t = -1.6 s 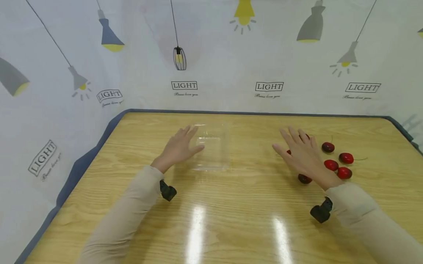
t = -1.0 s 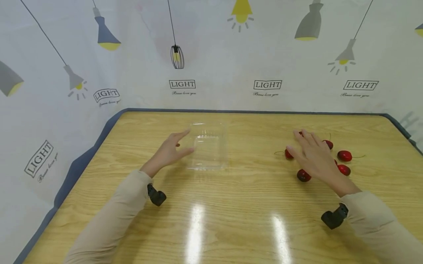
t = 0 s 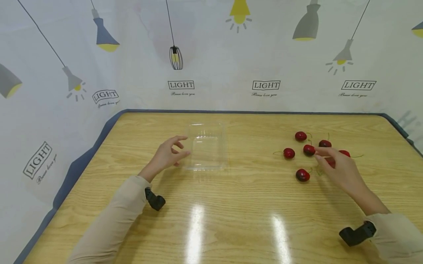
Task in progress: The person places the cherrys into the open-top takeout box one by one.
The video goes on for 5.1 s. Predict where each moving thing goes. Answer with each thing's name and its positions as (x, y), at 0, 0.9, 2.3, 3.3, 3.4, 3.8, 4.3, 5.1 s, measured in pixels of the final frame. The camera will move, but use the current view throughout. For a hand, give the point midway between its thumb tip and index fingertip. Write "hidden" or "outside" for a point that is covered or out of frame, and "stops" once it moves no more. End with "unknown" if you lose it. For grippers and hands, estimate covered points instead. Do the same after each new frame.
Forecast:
red cherry: (303, 175) (303, 175) (302, 175) (301, 175) (301, 175) (298, 173) (297, 172) (293, 173)
right hand: (311, 152) (312, 163) (305, 170) (304, 171) (305, 171) (302, 171) (300, 171) (297, 172)

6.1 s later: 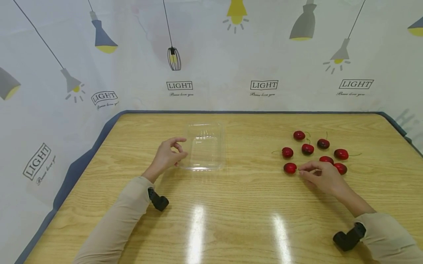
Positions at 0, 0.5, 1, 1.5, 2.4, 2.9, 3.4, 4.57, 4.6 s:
red cherry: (290, 168) (288, 168) (283, 165) (275, 160) (252, 153) (238, 145) (225, 138) (204, 133) (203, 133)
right hand: (296, 169) (294, 167) (290, 166) (283, 161) (261, 152) (247, 144) (234, 136) (210, 130) (209, 130)

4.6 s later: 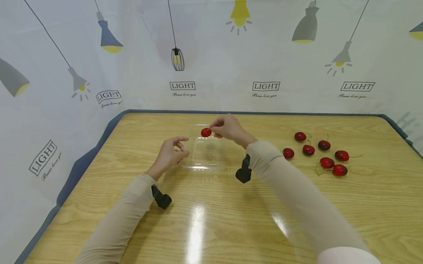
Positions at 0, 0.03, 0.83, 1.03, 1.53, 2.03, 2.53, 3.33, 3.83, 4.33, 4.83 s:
red cherry: (206, 133) (206, 133) (198, 135) (199, 136) (198, 139) (199, 139) (201, 138) stops
right hand: (212, 130) (211, 130) (203, 132) (203, 131) (202, 132) (202, 133) (200, 132) (212, 127) (220, 133) (234, 142) (258, 148)

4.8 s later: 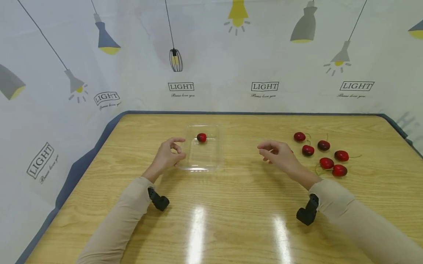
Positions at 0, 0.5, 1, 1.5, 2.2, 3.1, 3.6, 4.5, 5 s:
pair of red cherries: (333, 166) (333, 166) (333, 166) (333, 166) (333, 166) (333, 166) (333, 166) (328, 163) (325, 164)
right hand: (257, 149) (276, 151) (300, 155) (315, 159) (314, 168) (313, 169) (312, 170) stops

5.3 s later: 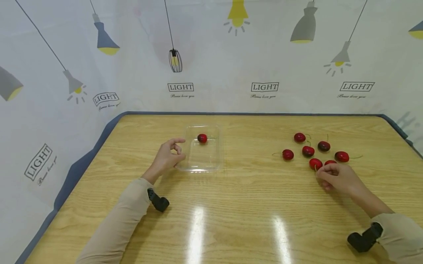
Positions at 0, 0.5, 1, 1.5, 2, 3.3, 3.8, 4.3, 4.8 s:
pair of red cherries: (323, 164) (321, 163) (322, 163) (322, 163) (320, 164) (312, 170) (306, 168) (298, 164) (286, 162)
right hand: (311, 171) (314, 168) (314, 170) (314, 166) (315, 164) (313, 156) (308, 153) (298, 151) (284, 148)

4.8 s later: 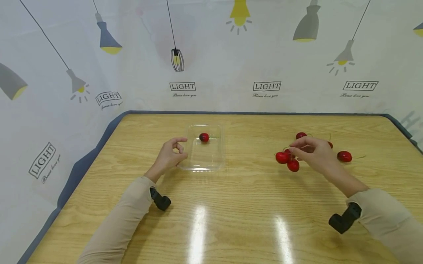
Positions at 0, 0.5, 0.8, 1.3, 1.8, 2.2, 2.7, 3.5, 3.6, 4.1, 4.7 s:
pair of red cherries: (288, 161) (274, 164) (265, 168) (262, 172) (253, 164) (242, 155) (231, 146) (217, 140) (214, 140) (207, 139) (202, 141)
right hand: (286, 147) (273, 149) (263, 152) (259, 155) (248, 147) (239, 142) (230, 132) (216, 125) (214, 125) (207, 127) (203, 128)

